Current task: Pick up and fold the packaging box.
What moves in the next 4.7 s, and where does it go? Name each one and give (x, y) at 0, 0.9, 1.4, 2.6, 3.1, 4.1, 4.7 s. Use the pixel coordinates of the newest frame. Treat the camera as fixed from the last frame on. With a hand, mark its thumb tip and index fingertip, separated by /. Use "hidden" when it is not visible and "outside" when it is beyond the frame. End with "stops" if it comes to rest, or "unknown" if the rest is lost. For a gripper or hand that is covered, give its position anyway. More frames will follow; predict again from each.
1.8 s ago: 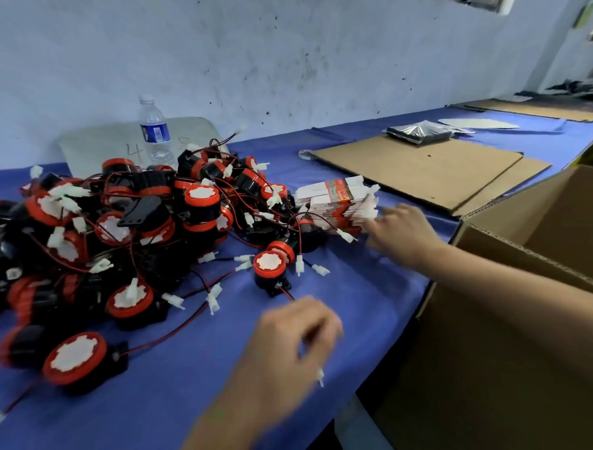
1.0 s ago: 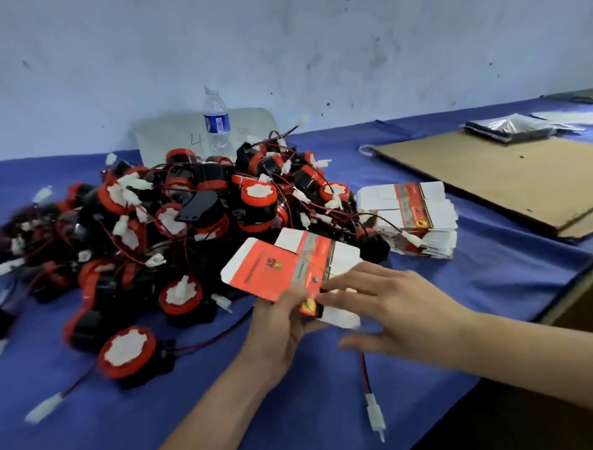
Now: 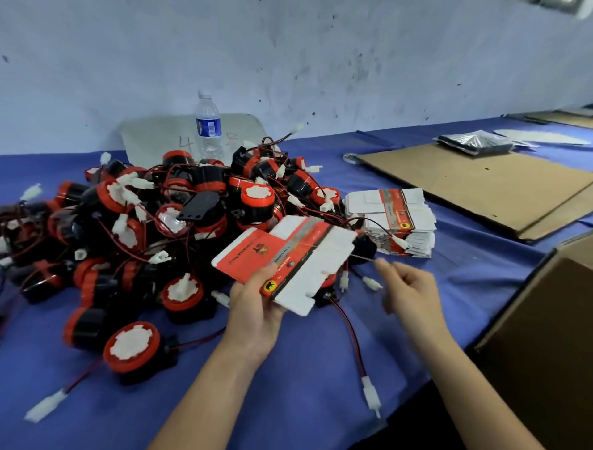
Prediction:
bundle of flat red-and-white boxes: (287, 261) (326, 300) (333, 322) (390, 265) (407, 290) (409, 301) (409, 301)
thin rubber band: (361, 258) (373, 247) (341, 228) hidden hidden hidden hidden
red-and-white packaging box: hidden hidden hidden hidden hidden (283, 262) (295, 272)
left hand: (279, 265)/(284, 254) (304, 305)/(319, 287) (299, 324)/(318, 303) (333, 303)/(348, 288) (313, 310)/(322, 323) (267, 305)/(225, 245) (286, 336)/(278, 261)
right hand: (372, 263)/(398, 292) (385, 219)/(415, 255) (340, 197)/(354, 203) (423, 276)/(411, 253) (433, 291)/(447, 272) (306, 288)/(327, 251) (286, 289)/(266, 273)

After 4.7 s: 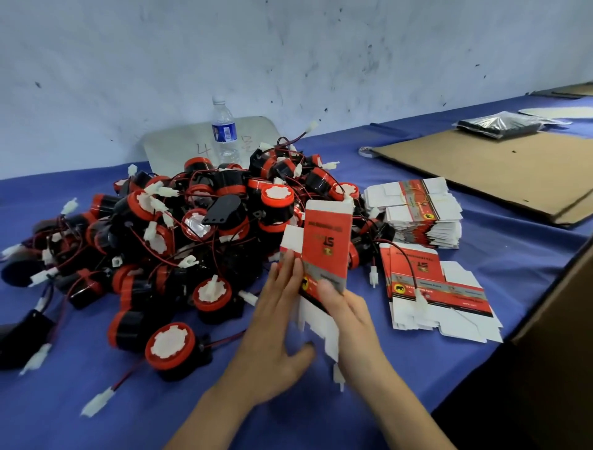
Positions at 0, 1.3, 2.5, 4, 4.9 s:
red-and-white packaging box: (320, 269) (306, 278) (268, 288) (270, 320) (282, 294)
left hand: (314, 333)/(303, 259) (318, 318)/(255, 241) (247, 280)/(253, 259) (231, 275)/(248, 287) (303, 325)/(263, 250)
right hand: (313, 286)/(292, 271) (316, 267)/(355, 199) (298, 268)/(297, 225) (284, 293)/(262, 295) (281, 287)/(281, 255)

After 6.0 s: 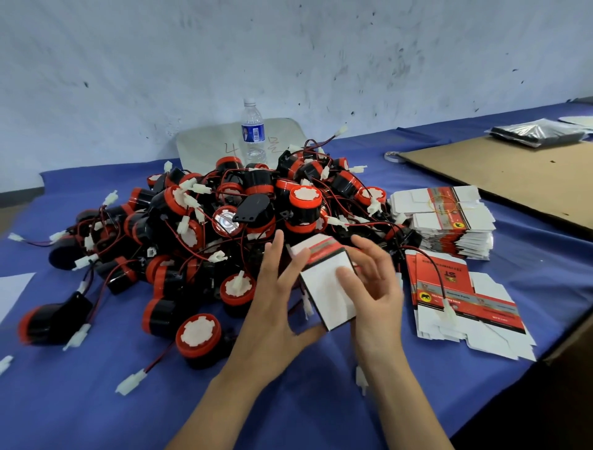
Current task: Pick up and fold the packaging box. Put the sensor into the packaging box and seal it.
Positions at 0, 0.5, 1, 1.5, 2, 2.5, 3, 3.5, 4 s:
red-and-white packaging box: (324, 281) (318, 301) (331, 326) (316, 321) (312, 308) (320, 307) (321, 308) (317, 306) (324, 307)
red-and-black wired sensor: (353, 262) (353, 262) (345, 258) (314, 306) (309, 313) (307, 313) (307, 313) (308, 312) (317, 313)
left hand: (339, 326)/(308, 244) (304, 309)/(282, 247) (343, 355)/(317, 267) (349, 343)/(319, 289) (340, 339)/(303, 288) (317, 309)/(307, 289) (314, 307)/(308, 283) (315, 307)/(311, 282) (322, 308)/(307, 268)
right hand: (336, 271)/(347, 239) (361, 259)/(356, 245) (344, 271)/(355, 251) (330, 321)/(298, 279) (326, 313)/(315, 303) (379, 339)/(375, 284) (356, 277)/(364, 270) (330, 294)/(336, 285) (350, 293)/(351, 281)

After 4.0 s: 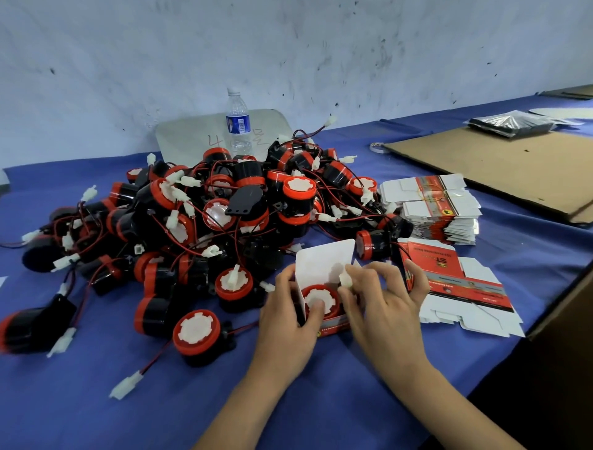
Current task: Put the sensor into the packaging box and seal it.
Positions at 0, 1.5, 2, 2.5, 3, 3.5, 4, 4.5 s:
red-and-white packaging box: (324, 297) (326, 280) (328, 289) (334, 290) (337, 290) (336, 292) (335, 290) (336, 297)
red-and-black wired sensor: (321, 302) hidden hidden hidden hidden hidden hidden (328, 315)
left hand: (322, 298)/(306, 258) (352, 323)/(345, 290) (351, 325)/(339, 285) (358, 325)/(344, 285) (362, 317)/(347, 310) (346, 318)/(349, 301) (362, 334)/(351, 314) (360, 324)/(337, 310)
right hand: (350, 281)/(351, 269) (352, 292)/(347, 283) (339, 297)/(337, 290) (346, 291)/(350, 284) (351, 288)/(349, 281) (349, 289)/(346, 282) (352, 288)/(348, 285) (351, 289)/(386, 236)

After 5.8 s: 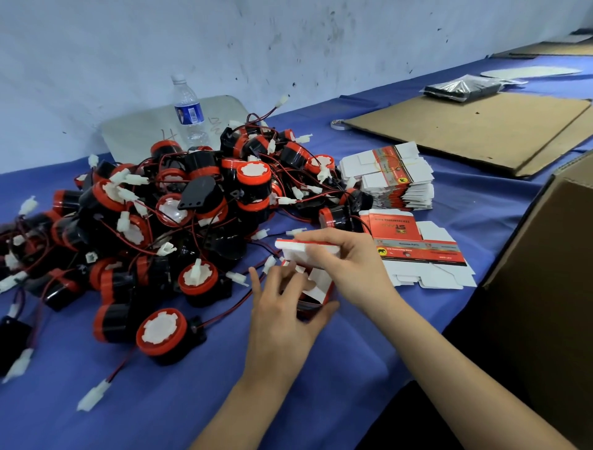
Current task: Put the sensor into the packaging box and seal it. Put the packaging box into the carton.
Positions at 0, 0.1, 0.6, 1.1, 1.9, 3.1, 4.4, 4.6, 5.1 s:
red-and-white packaging box: (309, 278) (308, 281) (297, 284) (297, 284) (322, 293) (413, 211) hidden hidden hidden
red-and-white packaging box: hidden hidden hidden hidden hidden hidden (446, 145) (330, 236) (316, 270)
left hand: (332, 301)/(311, 290) (333, 304)/(315, 290) (328, 302)/(269, 242) (323, 311)/(286, 252) (330, 317)/(313, 277) (261, 268)/(279, 256) (278, 280)/(293, 270) (290, 282)/(264, 235) (298, 287)/(305, 269)
right hand: (308, 244)/(294, 240) (312, 254)/(295, 244) (297, 289)/(290, 277) (299, 297)/(285, 279) (322, 305)/(320, 272) (419, 215)/(411, 208) (471, 170)/(456, 154) (358, 238)/(359, 213) (336, 274)/(362, 221)

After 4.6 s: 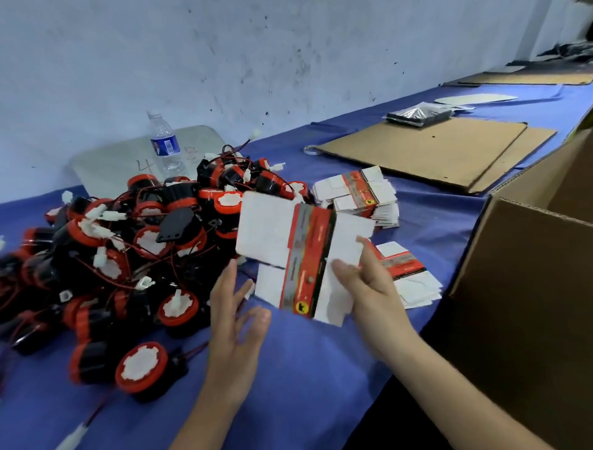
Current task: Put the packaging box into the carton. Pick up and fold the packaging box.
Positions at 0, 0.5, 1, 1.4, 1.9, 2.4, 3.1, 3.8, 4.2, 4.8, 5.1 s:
red-and-white packaging box: (304, 260) (293, 292) (235, 309) (270, 309) (285, 305) (275, 291) (268, 310) (274, 297) (277, 303) (260, 313) (254, 314)
left hand: (268, 306)/(242, 262) (277, 310)/(282, 292) (243, 301)/(225, 262) (274, 307)/(272, 290) (269, 310)/(235, 269) (261, 295)/(257, 268) (253, 302)/(232, 267) (268, 299)/(261, 273) (272, 304)/(257, 267) (250, 299)/(233, 292) (231, 299)/(220, 279)
right hand: (329, 261)/(329, 237) (312, 295)/(332, 244) (276, 314)/(250, 300) (269, 286)/(260, 263) (301, 302)/(310, 240) (306, 280)/(299, 258) (274, 329)/(262, 255) (301, 284)/(295, 263) (301, 287)/(298, 260) (270, 314)/(295, 276) (250, 333)/(258, 291)

